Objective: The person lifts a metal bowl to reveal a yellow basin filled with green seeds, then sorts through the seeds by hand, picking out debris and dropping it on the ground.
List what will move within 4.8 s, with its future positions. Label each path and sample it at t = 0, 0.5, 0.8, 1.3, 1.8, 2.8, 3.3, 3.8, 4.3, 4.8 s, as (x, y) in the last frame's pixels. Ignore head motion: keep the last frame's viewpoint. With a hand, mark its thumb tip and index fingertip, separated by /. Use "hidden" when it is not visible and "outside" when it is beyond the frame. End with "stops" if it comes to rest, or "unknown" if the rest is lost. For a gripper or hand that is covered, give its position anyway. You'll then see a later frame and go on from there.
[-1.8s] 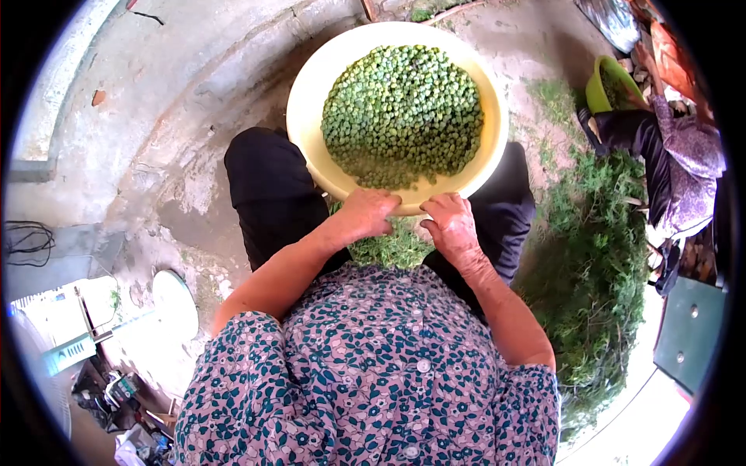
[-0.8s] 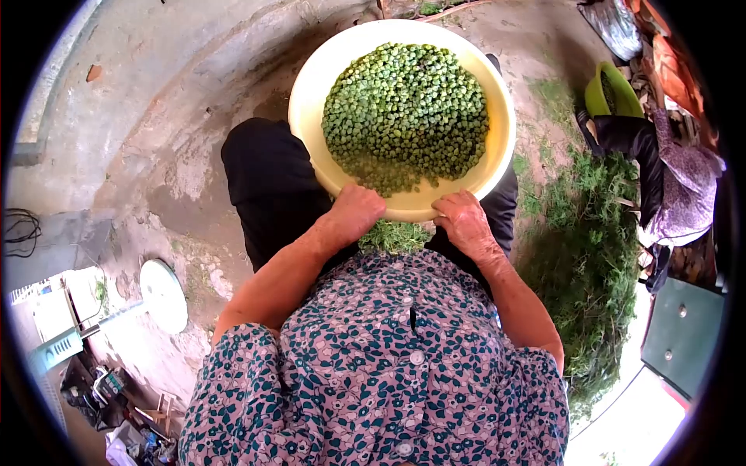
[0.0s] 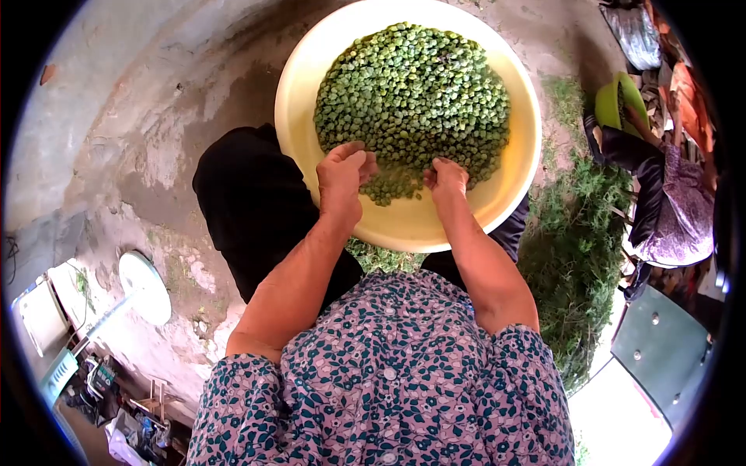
left hand: (361, 153)/(363, 146) (377, 157)/(379, 151) (388, 159)/(388, 158) (401, 172)/(402, 166) (402, 195)/(402, 188) (377, 152)/(380, 146) (376, 148)/(378, 143) (381, 150)/(383, 146) (394, 161)/(394, 155) (398, 161)/(395, 151)
right hand: (435, 158)/(435, 157) (411, 148)/(414, 154) (414, 161)/(413, 162) (414, 190)/(409, 191) (558, 189)/(560, 184) (462, 169)/(453, 161) (429, 179)/(431, 173) (426, 176)/(429, 174) (404, 165)/(404, 167) (406, 158)/(404, 155)

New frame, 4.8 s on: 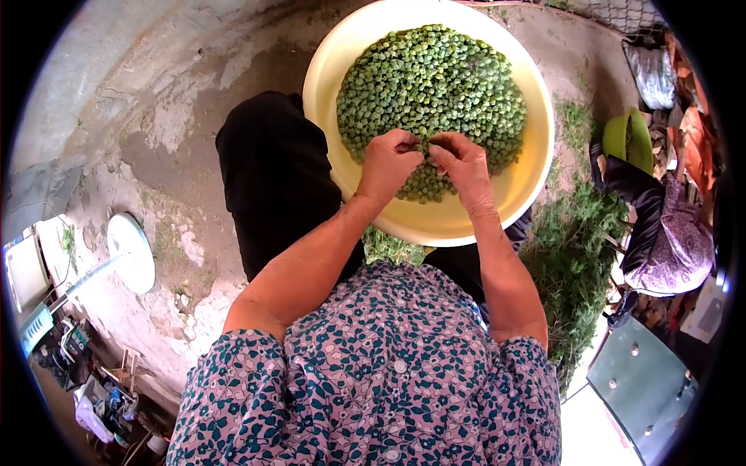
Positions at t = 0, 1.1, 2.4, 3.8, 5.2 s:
left hand: (423, 154)/(420, 144) (392, 182)/(394, 180) (407, 183)/(400, 177) (409, 185)/(403, 180) (423, 178)/(423, 178)
right hand: (431, 152)/(429, 149) (551, 185)/(552, 178) (445, 190)/(438, 179) (457, 198)/(445, 193) (446, 184)/(448, 177)

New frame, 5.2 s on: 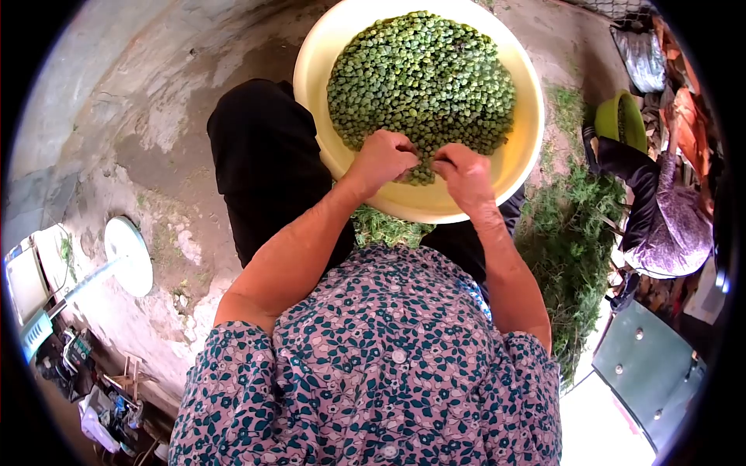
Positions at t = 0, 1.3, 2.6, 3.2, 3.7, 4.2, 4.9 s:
left hand: (414, 160)/(414, 159) (395, 123)/(399, 119) outside (454, 108)/(455, 115) (434, 134)/(440, 133) (414, 139)/(418, 126) (432, 62)/(435, 49)
right hand: (437, 164)/(439, 157) (411, 180)/(409, 157) (409, 186)/(410, 180) (449, 144)/(450, 138) (458, 145)/(459, 144) (557, 219)/(559, 216) (419, 156)/(428, 136)

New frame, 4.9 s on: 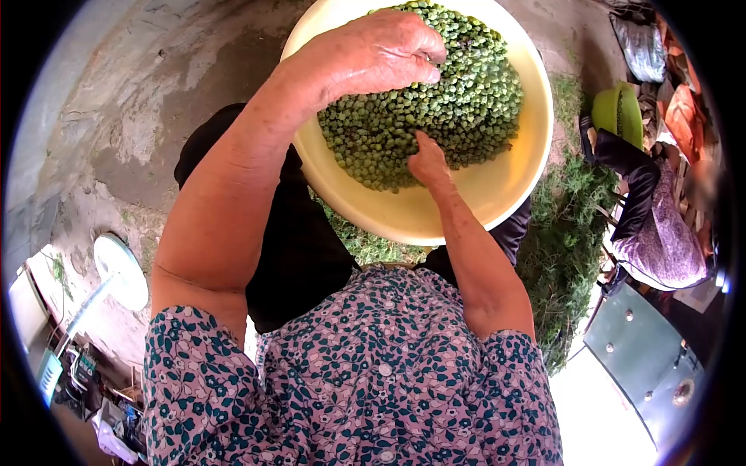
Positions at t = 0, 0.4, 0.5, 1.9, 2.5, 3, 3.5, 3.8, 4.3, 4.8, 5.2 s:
left hand: (434, 74)/(436, 55) (434, 75)/(435, 59) (432, 73)/(431, 57) (423, 63)/(423, 46) (432, 64)/(436, 43) (430, 71)/(432, 57) (438, 67)/(436, 48) (442, 70)/(444, 48) (426, 69)/(424, 56) (436, 104)/(451, 81) (414, 130)/(427, 126)
right hand: (411, 156)/(420, 133) (361, 176)/(353, 147) (361, 186)/(349, 163) (425, 141)/(423, 128) (394, 142)/(392, 134) (387, 142)/(386, 128) (401, 122)/(406, 112) (398, 124)/(404, 116) (403, 125)/(408, 122) (447, 117)/(443, 111) (480, 148)/(479, 137)

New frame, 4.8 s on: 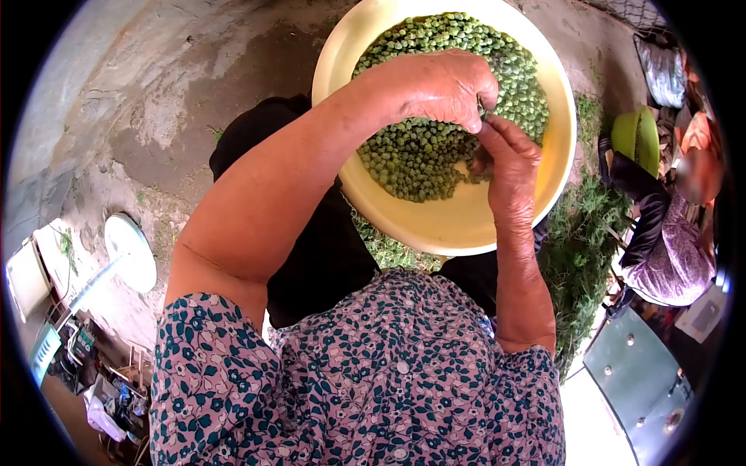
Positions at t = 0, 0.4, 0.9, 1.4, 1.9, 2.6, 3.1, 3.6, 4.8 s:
left hand: (472, 115)/(487, 94) (449, 138)/(461, 134) (457, 138)/(469, 129) (464, 109)/(473, 93) (466, 108)/(472, 92) (467, 108)/(471, 91) (468, 109)/(473, 91) (466, 109)/(473, 91) (468, 167)/(476, 157)
right hand: (480, 128)/(477, 121) (508, 160)/(508, 150) (585, 223)/(589, 213) (497, 177)/(504, 170) (434, 192)/(444, 169) (502, 155)/(506, 157) (495, 160)/(509, 153) (491, 155)/(494, 156) (556, 189)/(554, 185)

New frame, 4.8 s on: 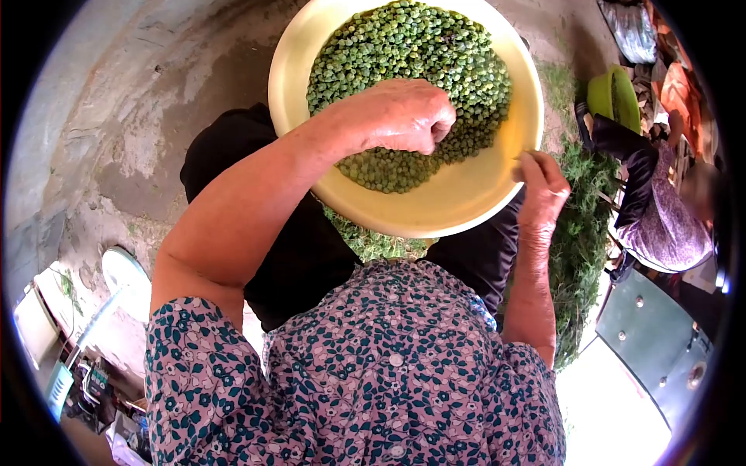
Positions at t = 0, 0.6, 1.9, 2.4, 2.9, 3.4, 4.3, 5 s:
left hand: (428, 147)/(435, 136) (423, 106)/(425, 85) (421, 97)/(428, 76) (422, 90)/(426, 69) (418, 90)/(423, 69) (398, 110)/(409, 97) (389, 184)/(387, 173) (386, 183)/(386, 173)
right hand: (527, 156)/(525, 153) (543, 160)/(539, 150) (467, 152)/(464, 147) (433, 159)/(435, 154) (425, 159)/(432, 157) (445, 137)/(440, 137) (470, 209)/(470, 201) (480, 135)/(475, 133)

